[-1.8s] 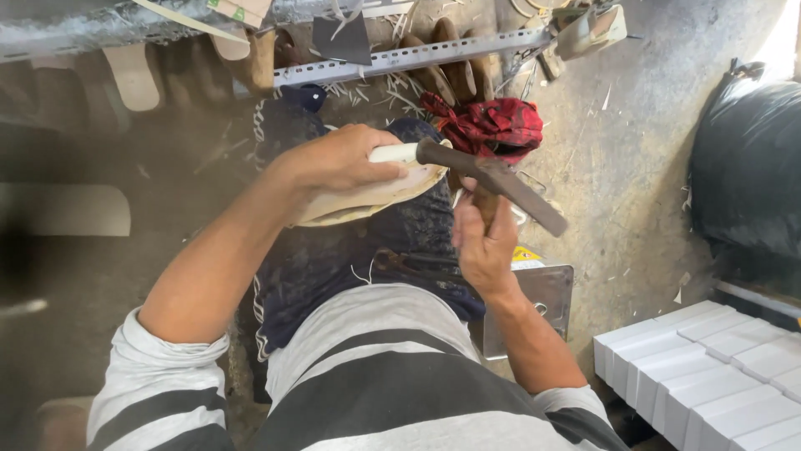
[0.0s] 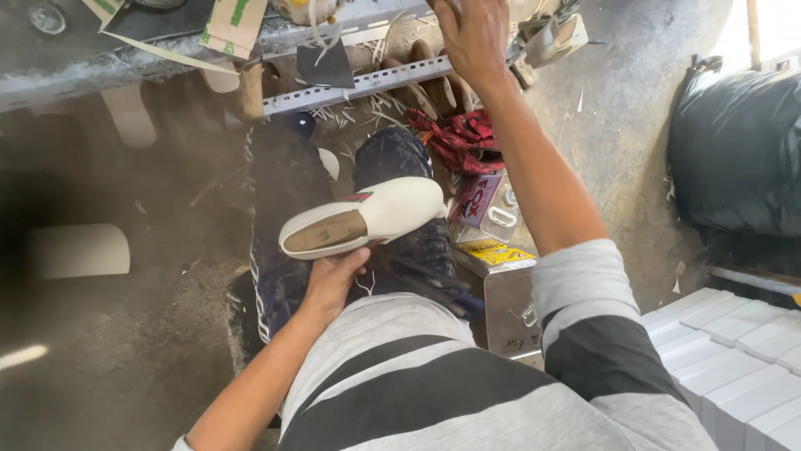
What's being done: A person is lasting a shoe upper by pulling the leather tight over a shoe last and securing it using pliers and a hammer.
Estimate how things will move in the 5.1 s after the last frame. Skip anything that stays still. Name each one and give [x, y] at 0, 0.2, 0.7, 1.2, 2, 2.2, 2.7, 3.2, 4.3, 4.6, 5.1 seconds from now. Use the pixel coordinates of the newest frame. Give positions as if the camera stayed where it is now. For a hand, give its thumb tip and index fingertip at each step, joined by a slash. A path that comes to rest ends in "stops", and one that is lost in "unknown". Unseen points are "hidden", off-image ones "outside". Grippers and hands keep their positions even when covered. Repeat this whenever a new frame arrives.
white slip-on shoe on a wooden last: [363, 218] [357, 214] [304, 198] [316, 195] [339, 210] [366, 214] [345, 214] [351, 223] [349, 203] [352, 209] [354, 207]
dark metal lasting pincers: [419, 273] [419, 273] [397, 279] [479, 241] [434, 232] [457, 223] [437, 233] [458, 248] [431, 226] [446, 243] [445, 237]
left hand: [370, 254]/[371, 233] [350, 234]/[344, 199] [248, 170]/[301, 150] [268, 167]/[322, 154] [336, 192]/[282, 156] [384, 209]/[359, 159] [391, 202]/[376, 171] [391, 232]/[398, 192] [390, 217]/[385, 169] [398, 219]/[394, 181] [392, 219]/[397, 178]

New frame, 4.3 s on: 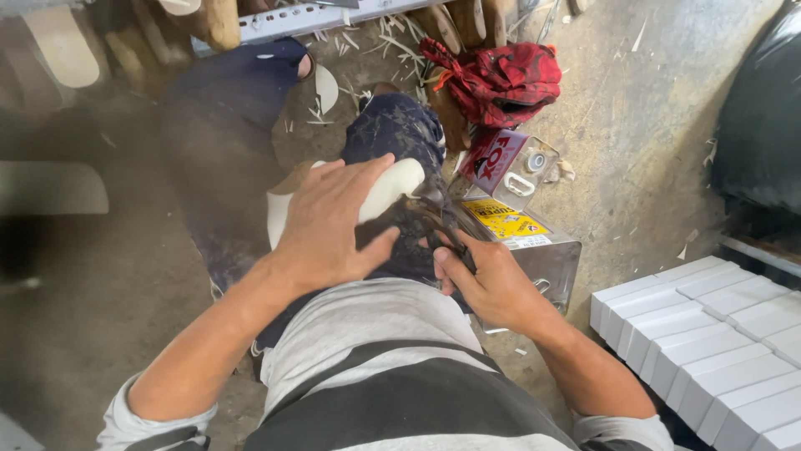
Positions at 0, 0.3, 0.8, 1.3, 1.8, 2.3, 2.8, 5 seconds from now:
white slip-on shoe on a wooden last: [344, 197] [348, 204] [350, 200] [353, 173] [344, 196] [352, 204] [351, 198] [338, 204]
dark metal lasting pincers: [443, 232] [459, 257] [460, 254] [419, 212] [426, 238] [419, 236] [412, 218] [422, 258]
left hand: [394, 215]/[392, 156] [403, 218]/[402, 172] [396, 214]/[406, 169] [381, 183]/[382, 126] [386, 214]/[395, 168] [406, 197]/[395, 165] [364, 165]/[375, 136] [399, 198]/[375, 138]
right hand: [440, 248]/[437, 268] [460, 275]/[438, 263] [448, 268]/[447, 301] [412, 228]/[414, 247] [418, 256]/[423, 278] [417, 255]/[422, 271] [420, 249]/[406, 246] unknown

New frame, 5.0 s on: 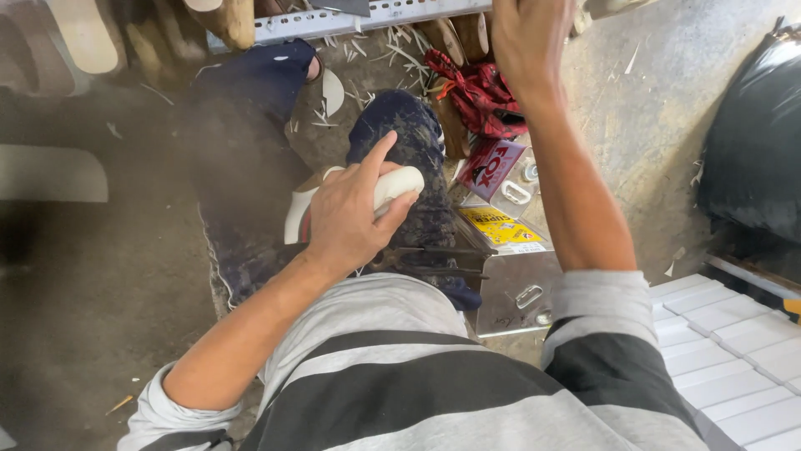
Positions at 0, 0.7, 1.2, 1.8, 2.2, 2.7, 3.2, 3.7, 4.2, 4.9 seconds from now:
white slip-on shoe on a wooden last: [354, 200] [362, 209] [364, 209] [369, 198] [383, 192] [395, 187] [402, 182] [405, 181] [398, 182] [384, 190]
wooden-handled cobbler's hammer: hidden [483, 164] [476, 170] [514, 155] [436, 262] [443, 260] stops
left hand: [413, 197]/[393, 139] [424, 203]/[403, 140] [425, 205]/[403, 142] [422, 195]/[398, 121] [423, 176]/[418, 147] [421, 182]/[420, 157] [429, 173]/[427, 147] [429, 172]/[427, 145] [424, 173]/[425, 140] [421, 192]/[423, 143]

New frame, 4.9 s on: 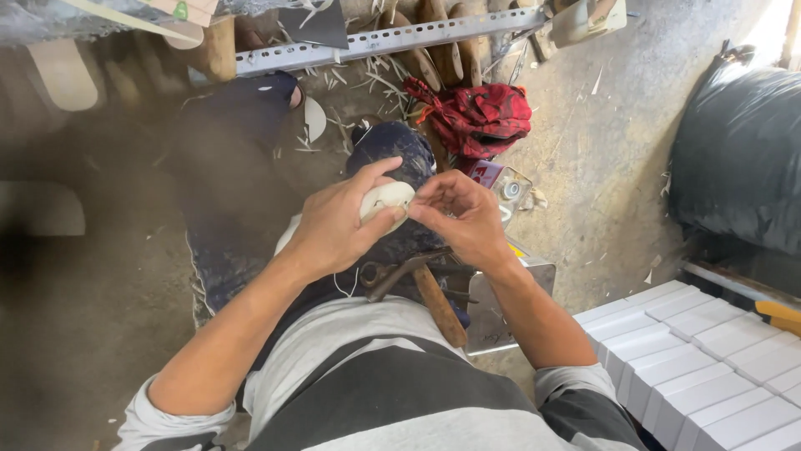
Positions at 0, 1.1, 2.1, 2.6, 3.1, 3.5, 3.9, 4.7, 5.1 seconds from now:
wooden-handled cobbler's hammer: [425, 284] [425, 284] [493, 244] [462, 231] [501, 209] [485, 211] [445, 243] [490, 249] [475, 230]
left hand: [397, 214]/[397, 166] [395, 204]/[390, 149] [391, 206]/[383, 145] [392, 210]/[383, 142] [393, 215]/[378, 154] [385, 236]/[378, 153] [383, 235]/[374, 157] [386, 233]/[377, 157] [386, 238]/[379, 162]
right hand: [409, 212]/[421, 192] [431, 242]/[440, 230] [457, 239]/[447, 243] [423, 225]/[427, 212] [479, 226]/[472, 196] [457, 223]/[459, 222] [430, 235]/[436, 238] [443, 235]/[449, 234] [460, 243]/[455, 224]

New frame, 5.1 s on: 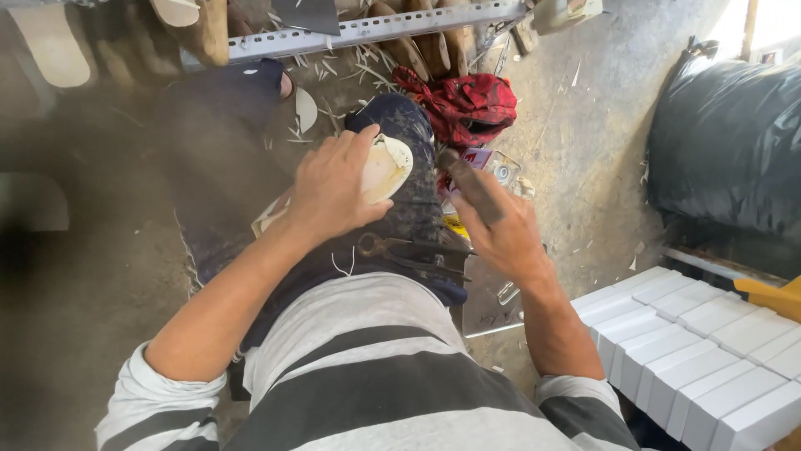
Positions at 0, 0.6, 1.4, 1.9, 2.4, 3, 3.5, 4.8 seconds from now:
white slip-on shoe on a wooden last: [353, 183] [347, 193] [358, 216] [357, 213] [339, 266] [299, 224] [290, 211] [320, 183]
wooden-handled cobbler's hammer: [473, 190] [439, 204] [524, 229] [495, 211] [486, 205] [482, 98] hidden [455, 20]
dark metal lasting pincers: [411, 254] [411, 254] [411, 254] [411, 254] [411, 254] [411, 254] [411, 254] [422, 242]
left hand: [384, 211]/[376, 133] [387, 209]/[373, 135] [399, 234]/[386, 192] [391, 229]/[380, 193] [389, 305]/[373, 249] [367, 273]/[376, 262] [303, 234]/[296, 202] [269, 162]/[327, 156]
right hand: [459, 205]/[453, 186] [423, 201]/[436, 197] [481, 233]/[478, 239] [451, 213]/[448, 221] [471, 190]/[474, 231] [464, 104]/[466, 87] unknown

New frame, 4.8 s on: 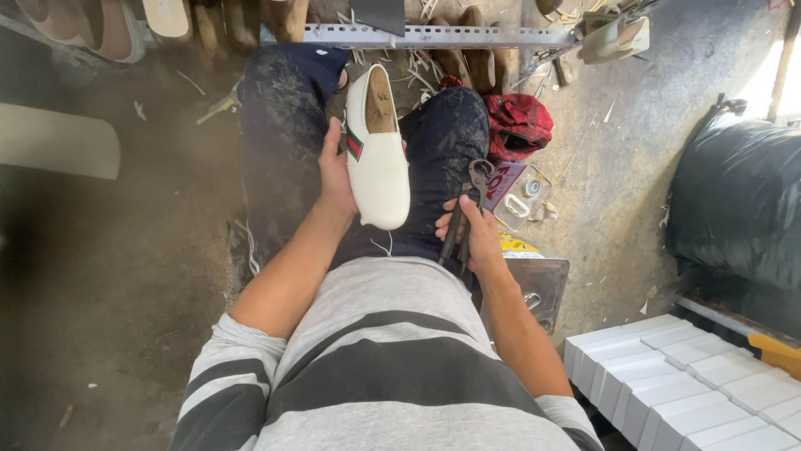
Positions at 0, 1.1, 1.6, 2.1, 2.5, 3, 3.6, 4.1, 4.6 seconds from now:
white slip-on shoe on a wooden last: [377, 148] [377, 147] [381, 153] [381, 155] [385, 162] [382, 159] [379, 145] [399, 124] [399, 128]
dark metal lasting pincers: [468, 213] [465, 212] [465, 212] [466, 213] [468, 213] [469, 213] [455, 208] [486, 201] [484, 174]
left hand: [336, 119]/[387, 124] [348, 118]/[389, 116] [338, 123]/[395, 119] [339, 121]/[398, 115] [357, 133]/[406, 132] [355, 127]/[404, 122] [378, 148]/[340, 93] [432, 142]/[422, 102] [427, 93]/[429, 100]
right hand: [464, 197]/[446, 207] [465, 195]/[447, 205] [465, 195]/[448, 205] [464, 194]/[446, 205] [464, 193]/[446, 205] [464, 193]/[446, 204] [442, 214]/[440, 201] [472, 217]/[458, 213] [469, 199]/[467, 213]

